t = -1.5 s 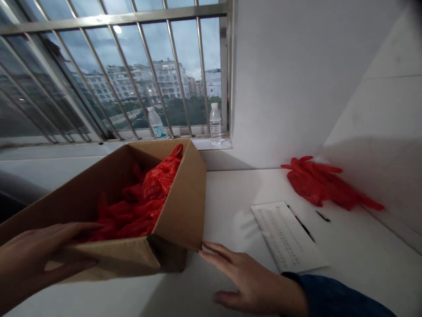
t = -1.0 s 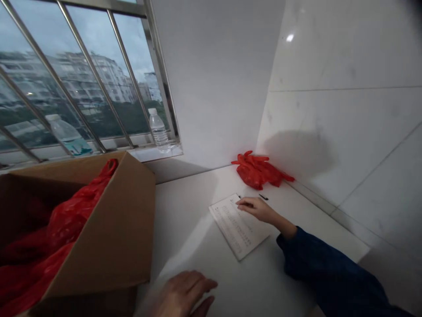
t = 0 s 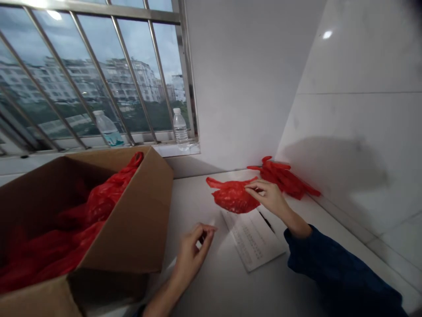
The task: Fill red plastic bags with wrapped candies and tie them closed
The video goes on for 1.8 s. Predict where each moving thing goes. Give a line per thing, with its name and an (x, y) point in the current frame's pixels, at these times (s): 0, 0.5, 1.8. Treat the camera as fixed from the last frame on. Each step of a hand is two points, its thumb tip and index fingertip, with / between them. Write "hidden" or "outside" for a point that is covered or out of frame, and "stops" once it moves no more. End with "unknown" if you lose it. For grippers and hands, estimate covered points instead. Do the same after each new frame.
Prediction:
red plastic bag: (235, 196) (227, 230) (231, 222)
left hand: (212, 234)/(216, 235) (216, 228)/(219, 226) (215, 226)/(201, 204)
right hand: (248, 190)/(245, 191) (231, 226)/(232, 225) (264, 218)/(268, 204)

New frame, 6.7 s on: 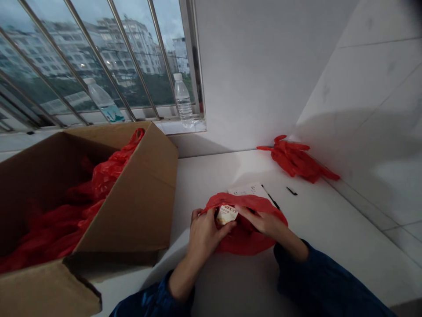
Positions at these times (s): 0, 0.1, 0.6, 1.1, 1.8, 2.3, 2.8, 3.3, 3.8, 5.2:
red plastic bag: (245, 225) (245, 225) (243, 226) (238, 222) (240, 223) (239, 222) (240, 222) (241, 222) (241, 223) (237, 218)
small white candy packet: (227, 214) (227, 214) (233, 217) (227, 213) (226, 223) (226, 223) (226, 223) hidden hidden hidden
left hand: (234, 223)/(221, 210) (235, 224)/(222, 211) (228, 217)/(222, 229) (223, 214)/(220, 208) (225, 214)/(225, 224) (224, 212)/(225, 222) (223, 213)/(224, 222) (223, 214)/(225, 222) (223, 215)/(225, 222) (213, 236)/(208, 230)

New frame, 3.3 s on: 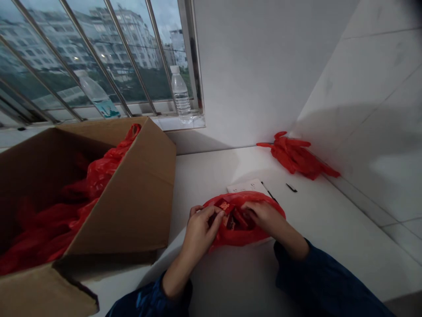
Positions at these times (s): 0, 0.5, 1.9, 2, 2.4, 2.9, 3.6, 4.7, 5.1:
red plastic bag: (240, 220) (241, 221) (237, 216) (236, 215) (232, 219) (229, 223) (231, 213) (226, 197) (217, 199)
left hand: (222, 212)/(224, 220) (223, 213)/(225, 220) (212, 234)/(207, 229) (209, 229)/(204, 229) (198, 179)/(200, 178) (247, 191)/(247, 171) (227, 169)/(233, 166) (219, 190)/(209, 176) (218, 193)/(212, 182)

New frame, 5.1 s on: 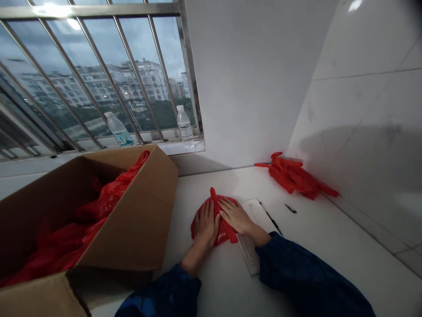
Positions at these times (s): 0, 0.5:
right hand: (221, 211)/(217, 202) (221, 208)/(219, 211)

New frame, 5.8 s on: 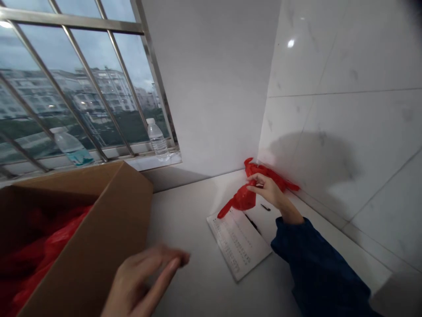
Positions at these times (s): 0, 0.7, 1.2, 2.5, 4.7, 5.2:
red plastic bag: (241, 199) (219, 237) (214, 223) (209, 217) (208, 225) (208, 227)
left hand: (183, 253)/(191, 259) (212, 238)/(215, 236) (185, 223)/(188, 223) (182, 203)/(182, 205) (178, 246)/(180, 255) (182, 244)/(182, 254)
right hand: (249, 186)/(249, 182) (224, 232)/(224, 229) (244, 213)/(245, 216) (232, 195)/(235, 199) unknown

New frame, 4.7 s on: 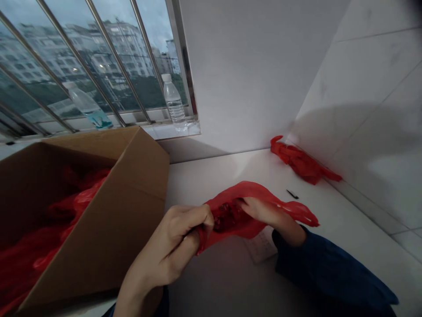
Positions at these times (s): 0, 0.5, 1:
left hand: (201, 232)/(203, 244) (204, 229)/(205, 243) (221, 211)/(217, 218)

